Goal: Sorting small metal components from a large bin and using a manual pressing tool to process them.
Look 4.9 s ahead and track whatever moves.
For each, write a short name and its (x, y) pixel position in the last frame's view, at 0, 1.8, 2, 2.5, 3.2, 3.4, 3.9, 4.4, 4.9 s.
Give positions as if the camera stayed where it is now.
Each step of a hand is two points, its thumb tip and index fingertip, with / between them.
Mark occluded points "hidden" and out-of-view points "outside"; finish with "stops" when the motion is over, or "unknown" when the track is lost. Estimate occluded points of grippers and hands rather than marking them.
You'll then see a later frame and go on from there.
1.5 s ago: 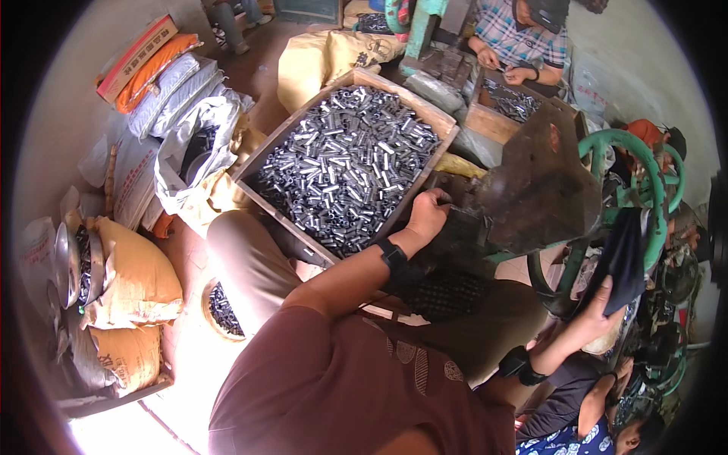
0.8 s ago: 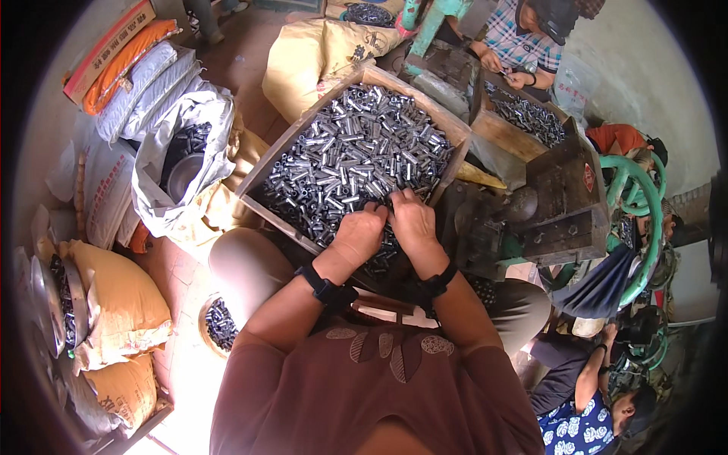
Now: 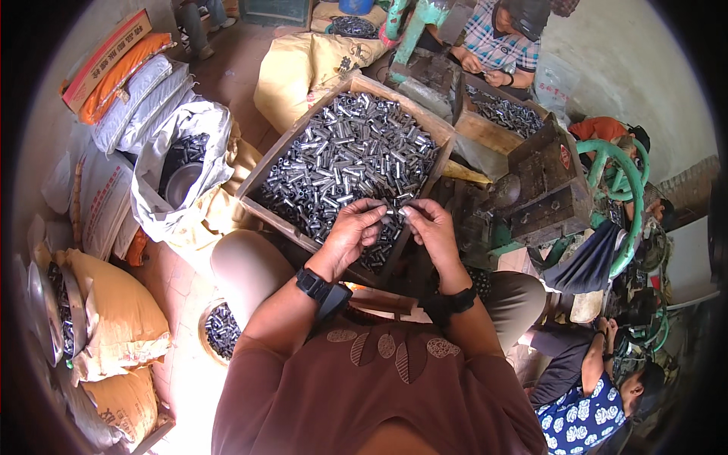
dark cloth strap: (587, 262) (587, 262) (587, 262) (587, 262) (587, 262) (587, 262) (587, 262) (587, 262) (601, 246)
small metal cylinder assembly: (394, 212) hidden hidden hidden (482, 256) (481, 256) (477, 256) (445, 220) (449, 210)
left hand: (383, 209)/(383, 208) (335, 215)/(329, 210) (338, 215)/(331, 204) (354, 208)/(351, 204) (473, 253)/(474, 248) (474, 254)/(475, 251) (471, 258)/(470, 256) (441, 222)/(439, 219) (444, 209)/(442, 207)
right hand: (406, 211)/(406, 206) (360, 209)/(362, 204) (366, 212)/(369, 202) (411, 214)/(406, 210) (495, 250)/(489, 261) (495, 251)/(489, 262) (489, 250)/(485, 264) (577, 291)/(589, 288) (595, 255)/(602, 253)

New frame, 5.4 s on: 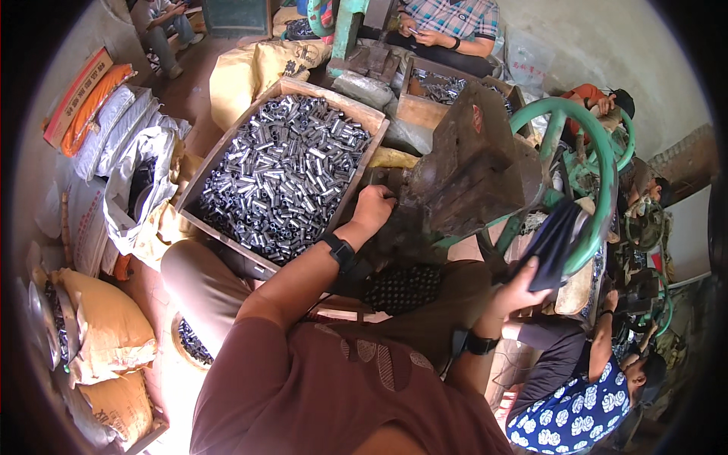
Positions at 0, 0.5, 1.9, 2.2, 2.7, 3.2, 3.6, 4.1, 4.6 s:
dark cloth strap: (553, 243) (578, 206) (541, 245) stops
left hand: (392, 202)/(390, 197) (375, 200)/(375, 193) (285, 215)/(286, 208) (285, 215)/(283, 203) (278, 209)/(271, 202) stops
right hand: (545, 254)/(568, 257) (577, 217)/(589, 215) (422, 245)/(425, 231) (303, 219)/(304, 206) (216, 267)/(207, 259) outside outside outside/(150, 451) (180, 448)/(153, 438)

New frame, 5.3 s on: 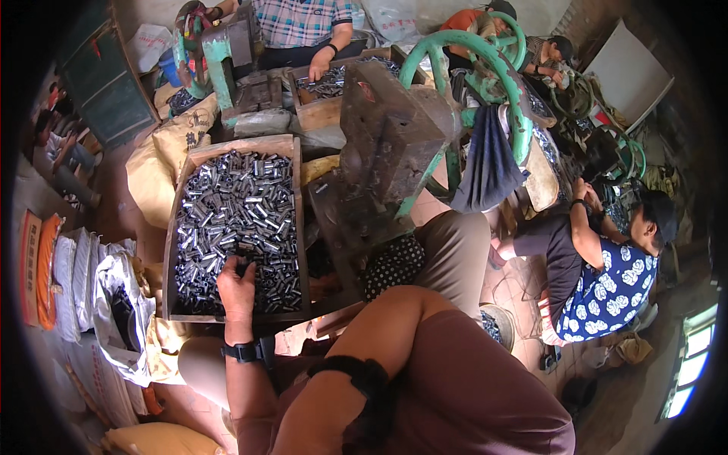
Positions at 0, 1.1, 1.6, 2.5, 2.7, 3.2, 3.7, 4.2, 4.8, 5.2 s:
small metal cylinder assembly: (241, 268) (240, 269) (288, 254) (293, 259) (308, 271) (302, 266) (296, 262) (290, 257) (372, 234) (366, 239)
left hand: (251, 265)/(243, 263) (253, 264)/(249, 262) (275, 261)/(274, 258) (288, 266)/(286, 261) (303, 276)/(303, 265) (224, 278)/(225, 275) (237, 286)/(228, 280) (286, 248)/(286, 250) (359, 239)/(360, 233) (353, 243)/(354, 240)
right hand: outside (289, 446)/(269, 448) (300, 246)/(296, 244) (304, 251)/(300, 248) (316, 264)/(302, 247) (247, 269)/(243, 263) (243, 268)/(242, 261) (321, 242)/(319, 241) (383, 221)/(383, 230) (374, 226)/(376, 237)

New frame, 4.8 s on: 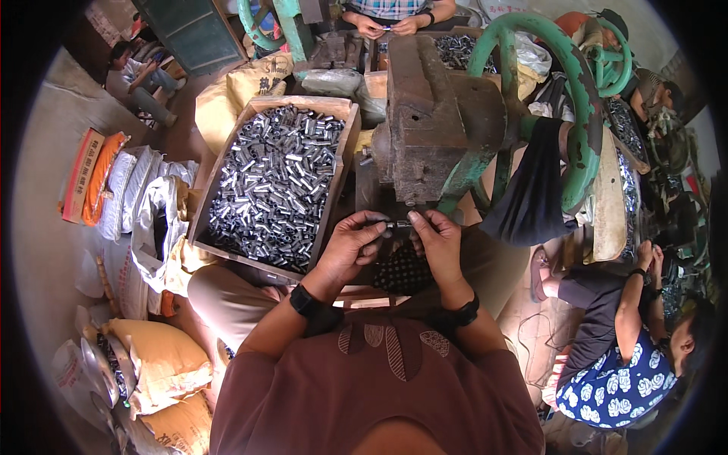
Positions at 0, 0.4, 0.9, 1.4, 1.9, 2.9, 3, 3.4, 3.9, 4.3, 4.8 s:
green press handwheel: (535, 121) (535, 121) (535, 121) (535, 121) (535, 121) (535, 121) (535, 121) (535, 121) (535, 121) (527, 118) (517, 119)
dark cloth strap: (530, 191) (530, 191) (530, 191) (530, 191) (530, 191) (530, 191) (530, 191) (530, 191) (530, 191) (552, 180) (572, 121)
small metal cylinder assembly: (397, 224) (387, 227) (380, 238) (401, 232) (379, 230) (338, 241) (342, 241) (361, 244) (363, 207) (379, 180) (384, 178)
left hand: (380, 226)/(384, 220) (372, 227)/(375, 225) (370, 236)/(369, 233) (395, 234)/(391, 230) (374, 233)/(373, 231) (336, 230)/(340, 231) (340, 232)/(343, 232) (355, 240)/(358, 239) (360, 209)/(360, 204) (371, 182)/(370, 179) (387, 180)/(386, 178)
right hand: (412, 215)/(411, 224) (398, 217)/(399, 228) (389, 227)/(390, 235) (408, 223)/(412, 235) (387, 230)/(387, 241) (363, 258)/(374, 260) (366, 264)/(377, 264) (379, 239)/(377, 257) (458, 252)/(468, 239) (541, 201)/(569, 196) (572, 144)/(590, 136)

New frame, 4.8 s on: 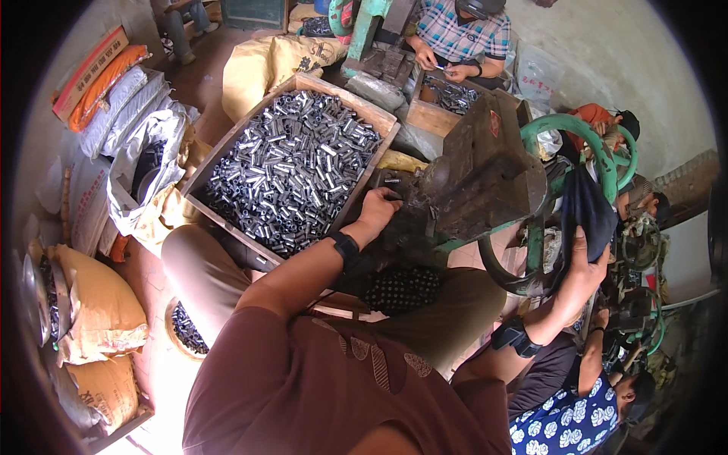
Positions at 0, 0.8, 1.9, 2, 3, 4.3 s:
dark cloth strap: (585, 214) (585, 217) (545, 257) stops
small metal cylinder assembly: hidden hidden hidden hidden (337, 220) (289, 194)
left hand: (401, 204)/(400, 201) (388, 202)/(390, 196) (310, 220)/(309, 214) (310, 219)/(308, 212) (322, 217)/(323, 214) (291, 189)/(296, 193)
right hand: (582, 231)/(593, 228) (583, 230)/(591, 227) (324, 205)/(332, 195) (325, 205)/(332, 196) (353, 223)/(353, 218) (327, 209)/(330, 203)

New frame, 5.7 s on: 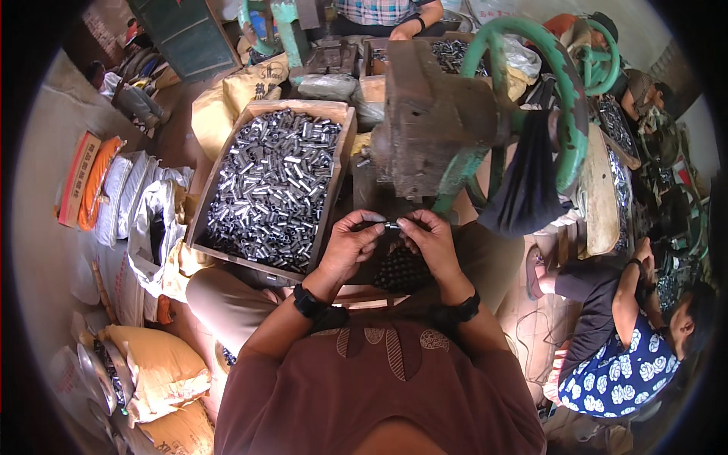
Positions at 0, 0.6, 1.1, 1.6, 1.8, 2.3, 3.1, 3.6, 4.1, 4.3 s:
dark cloth strap: (526, 182) (526, 182) (526, 182) (526, 182) (526, 182) (526, 182) (526, 182) (545, 169) (562, 126) (548, 169)
small metal cylinder assembly: (391, 225) (396, 234) (404, 230) (401, 224) (394, 221) (389, 230) (380, 214) (376, 178) stops
left hand: (379, 228)/(379, 220) (388, 235)/(387, 227) (401, 235)/(397, 228) (397, 229)/(389, 222) (384, 228)/(378, 220) (379, 237)/(378, 229) (368, 217)/(368, 212) (369, 181)/(369, 177) (382, 180)/(379, 177) (380, 180)/(376, 177)
right hand: (401, 222)/(402, 223) (404, 226)/(405, 230) (410, 225)/(415, 230) (410, 218)/(412, 223) (408, 221)/(404, 224) (400, 225)/(398, 235) (432, 228)/(436, 222) (559, 202)/(567, 187) (560, 153)/(581, 148) (536, 185)/(567, 182)

